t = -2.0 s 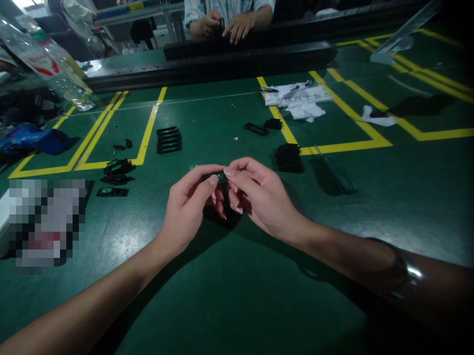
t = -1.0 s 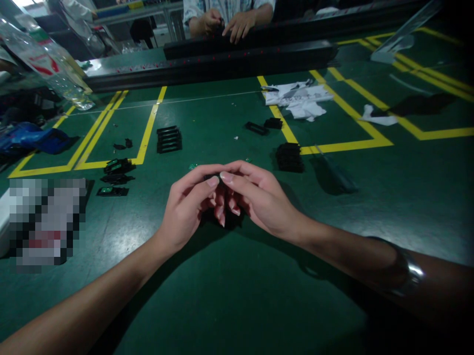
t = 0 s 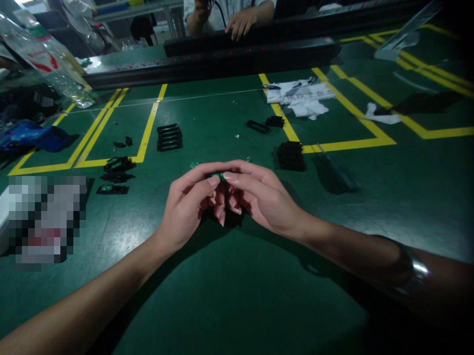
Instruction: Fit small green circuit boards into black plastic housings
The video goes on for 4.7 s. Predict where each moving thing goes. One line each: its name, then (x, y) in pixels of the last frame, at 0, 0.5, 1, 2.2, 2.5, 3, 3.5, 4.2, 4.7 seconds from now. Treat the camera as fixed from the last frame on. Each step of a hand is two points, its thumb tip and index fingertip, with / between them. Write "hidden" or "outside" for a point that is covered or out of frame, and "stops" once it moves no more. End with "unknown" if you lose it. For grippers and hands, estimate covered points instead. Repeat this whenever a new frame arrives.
small green circuit board: (221, 177) (221, 178) (219, 171) (223, 170) (223, 168) (224, 170) (226, 169) (231, 166) (226, 171)
left hand: (220, 179)/(234, 169) (220, 179)/(234, 168) (219, 177)/(232, 163) (229, 184)/(222, 160) (230, 185)/(223, 159) (230, 192)/(226, 163) (231, 194)/(224, 165) (232, 193)/(226, 166) (224, 186)/(233, 169)
right hand: (222, 174)/(217, 175) (221, 177)/(223, 184) (225, 169)/(220, 171) (223, 175)/(222, 163) (220, 177)/(217, 162) (223, 179)/(219, 167) (221, 177)/(221, 165) (225, 171)/(231, 165) (223, 171)/(235, 165)

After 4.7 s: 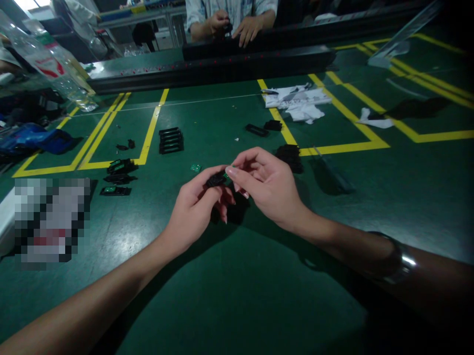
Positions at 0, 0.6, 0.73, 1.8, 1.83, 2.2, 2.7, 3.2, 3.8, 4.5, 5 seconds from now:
right hand: (224, 173)/(235, 168) (224, 172)/(231, 172) (224, 170)/(228, 171) (232, 164)/(230, 168) (231, 164)/(230, 168) (223, 175)/(227, 175) (224, 171)/(227, 173) (223, 175)/(230, 179) stops

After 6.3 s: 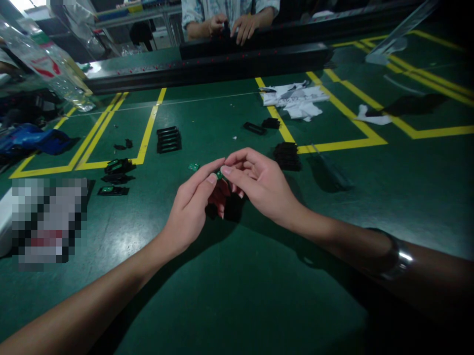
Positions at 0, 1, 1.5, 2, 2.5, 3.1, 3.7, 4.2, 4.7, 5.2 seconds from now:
right hand: (220, 171)/(226, 167) (219, 171)/(220, 172) (219, 171)/(223, 176) (219, 171)/(223, 179) (224, 169)/(214, 177) stops

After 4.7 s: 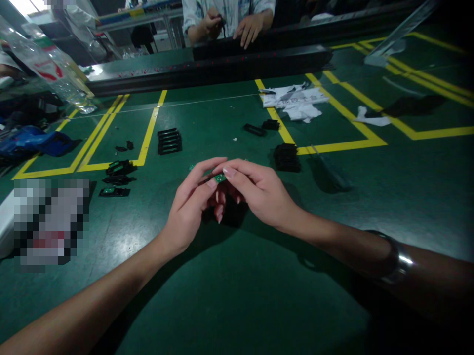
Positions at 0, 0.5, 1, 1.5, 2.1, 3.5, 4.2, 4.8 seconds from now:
small green circuit board: (220, 178) (219, 179) (220, 178) (220, 175) (220, 176) (208, 176) (212, 177) (213, 178)
left hand: (217, 180)/(226, 163) (218, 179)/(227, 164) (218, 178)/(225, 164) (217, 177)/(214, 169) (219, 179)/(218, 184) (200, 174)/(206, 181) (204, 175)/(208, 184) (205, 176)/(208, 183)
right hand: (224, 170)/(213, 178) (223, 171)/(212, 179) (223, 171)/(213, 179) (225, 167)/(217, 175) (223, 168)/(215, 173) (217, 182)/(212, 175) (215, 187)/(207, 176) (215, 188)/(207, 175)

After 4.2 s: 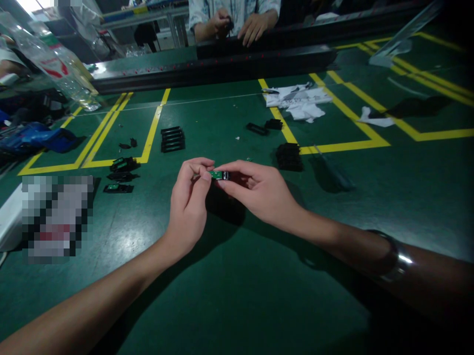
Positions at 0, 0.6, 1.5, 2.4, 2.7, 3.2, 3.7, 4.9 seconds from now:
left hand: (208, 173)/(212, 181) (208, 173)/(211, 180) (216, 176)/(214, 181) stops
right hand: (218, 185)/(210, 173) (218, 185)/(210, 172) (220, 176)/(210, 174) (222, 174)/(212, 175) (225, 172)/(214, 174) (224, 174)/(213, 176) stops

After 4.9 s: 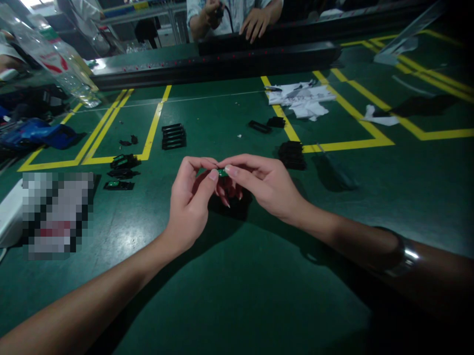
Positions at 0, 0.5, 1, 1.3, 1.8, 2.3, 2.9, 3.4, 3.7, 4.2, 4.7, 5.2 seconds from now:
small green circuit board: (222, 174) (224, 170) (228, 165) (228, 166) (227, 167) (227, 165) (227, 166) (229, 165) (228, 167) (225, 171) (227, 174) (228, 176)
black plastic housing: (222, 175) (224, 171) (228, 167) (228, 167) (227, 167) (227, 165) (227, 166) (228, 165) (227, 166) (225, 170) (226, 172) (227, 174)
left hand: (219, 173)/(215, 172) (221, 173)/(217, 172) (224, 169)/(225, 161) (223, 167)/(225, 162) (225, 168)/(224, 162) (225, 168)/(223, 161) (225, 169)/(225, 163) (226, 172)/(221, 166) (224, 172)/(220, 170) (221, 172)/(222, 173) (219, 177)/(221, 179) (220, 178)/(221, 180)
right hand: (224, 170)/(215, 169) (226, 167)/(216, 165) (232, 162)/(224, 158) (233, 160)/(225, 160) (232, 162)/(223, 161) (232, 162)/(220, 160) (232, 162)/(218, 165) (235, 159)/(221, 163) (235, 159)/(222, 165) (234, 167)/(220, 164) (235, 173)/(220, 166) (235, 173)/(220, 166)

